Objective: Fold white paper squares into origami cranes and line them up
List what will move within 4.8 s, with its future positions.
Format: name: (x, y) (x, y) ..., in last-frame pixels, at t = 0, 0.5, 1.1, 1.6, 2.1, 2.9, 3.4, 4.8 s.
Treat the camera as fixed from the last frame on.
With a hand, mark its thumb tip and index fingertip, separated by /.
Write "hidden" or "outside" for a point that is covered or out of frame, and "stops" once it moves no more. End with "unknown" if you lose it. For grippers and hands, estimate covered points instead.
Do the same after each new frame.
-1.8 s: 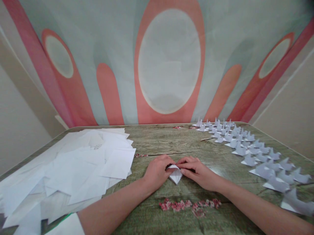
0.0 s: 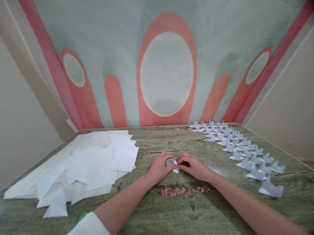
right hand: (179, 167)/(178, 168) (176, 167)/(178, 168) (177, 165)/(179, 167) (178, 161)/(176, 163) (178, 162)/(174, 163) (178, 164)/(174, 164) (179, 160)/(181, 169) (177, 161)/(175, 164)

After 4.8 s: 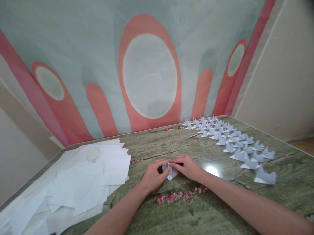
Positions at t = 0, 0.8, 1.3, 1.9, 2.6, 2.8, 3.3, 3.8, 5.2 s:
partly folded white origami paper: (170, 170) (169, 172) (170, 173) (168, 173) (169, 174) (169, 176) (170, 177) stops
left hand: (169, 168)/(173, 163) (170, 168)/(173, 165) (168, 169)/(174, 165) (166, 168)/(171, 167) (170, 170)/(172, 166) (169, 170)/(172, 167) (168, 172)/(173, 167) (168, 171)/(175, 166) (169, 176)/(172, 170)
right hand: (171, 165)/(169, 168) (173, 170)/(173, 168) (175, 169)/(171, 170) (171, 174)/(172, 171) (173, 169)/(171, 174) (173, 169)/(169, 172) (172, 168)/(175, 178) (171, 171)/(171, 176) (172, 174)/(167, 173)

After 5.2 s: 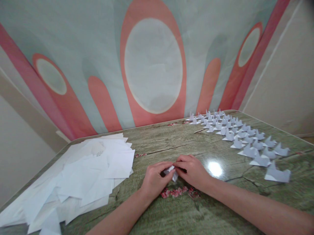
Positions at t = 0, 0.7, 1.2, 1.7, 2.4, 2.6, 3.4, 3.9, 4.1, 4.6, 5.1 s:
left hand: (173, 171)/(176, 165) (173, 173)/(176, 167) (173, 173)/(174, 167) (173, 173)/(175, 168) (171, 171)/(175, 168) (173, 173)/(175, 168) (172, 173)/(175, 171) (172, 174)/(175, 172) (172, 174)/(176, 173) (176, 179)/(176, 169) (175, 179)/(178, 169)
right hand: (176, 169)/(171, 168) (176, 168)/(172, 169) (176, 168)/(173, 169) (176, 167)/(175, 171) (176, 168)/(175, 171) (175, 168)/(173, 170) (175, 168)/(174, 169) (176, 168)/(175, 169) (176, 168)/(175, 169) (180, 169)/(175, 169) (183, 165)/(177, 168)

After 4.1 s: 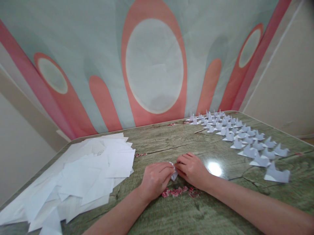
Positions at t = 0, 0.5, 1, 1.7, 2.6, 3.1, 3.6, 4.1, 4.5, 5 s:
left hand: (172, 173)/(176, 173) (176, 179)/(176, 168) (176, 178)/(178, 169) (176, 177)/(179, 169) (181, 189)/(178, 169) (179, 188)/(180, 171) (181, 192)/(180, 172) (178, 199)/(180, 180) (175, 206)/(178, 184) (174, 206)/(176, 185)
right hand: (177, 168)/(176, 169) (180, 169)/(176, 168) (183, 165)/(177, 168) (182, 166)/(178, 169) (183, 166)/(176, 169) (182, 167)/(178, 170) (182, 167)/(178, 170) (182, 168)/(177, 169) (181, 172)/(178, 169) (183, 182)/(177, 179)

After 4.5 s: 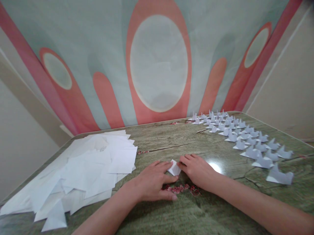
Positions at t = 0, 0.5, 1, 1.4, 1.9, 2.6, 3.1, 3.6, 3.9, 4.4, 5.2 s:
left hand: (177, 202)/(180, 181) (176, 202)/(178, 183) (170, 189)/(179, 174) (169, 172)/(173, 164) (171, 176)/(172, 164) (174, 173)/(170, 162) (169, 172)/(170, 166) (169, 171)/(169, 163) (169, 171)/(170, 164) (170, 170)/(169, 163) (170, 168)/(172, 159)
right hand: (183, 170)/(179, 167) (185, 180)/(178, 176) (184, 173)/(175, 172) (180, 173)/(173, 168) (181, 172)/(176, 171) (181, 168)/(178, 168) (177, 167)/(174, 166) (175, 165)/(173, 166) stops

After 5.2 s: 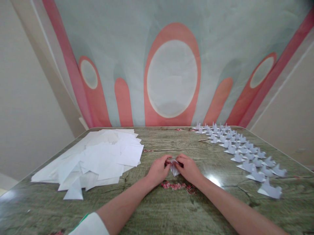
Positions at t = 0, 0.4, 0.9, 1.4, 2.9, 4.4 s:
left hand: (171, 166)/(174, 159) (171, 162)/(174, 163) (171, 163)/(175, 163) (172, 163)/(174, 163) (171, 166)/(174, 167) (171, 165)/(174, 166)

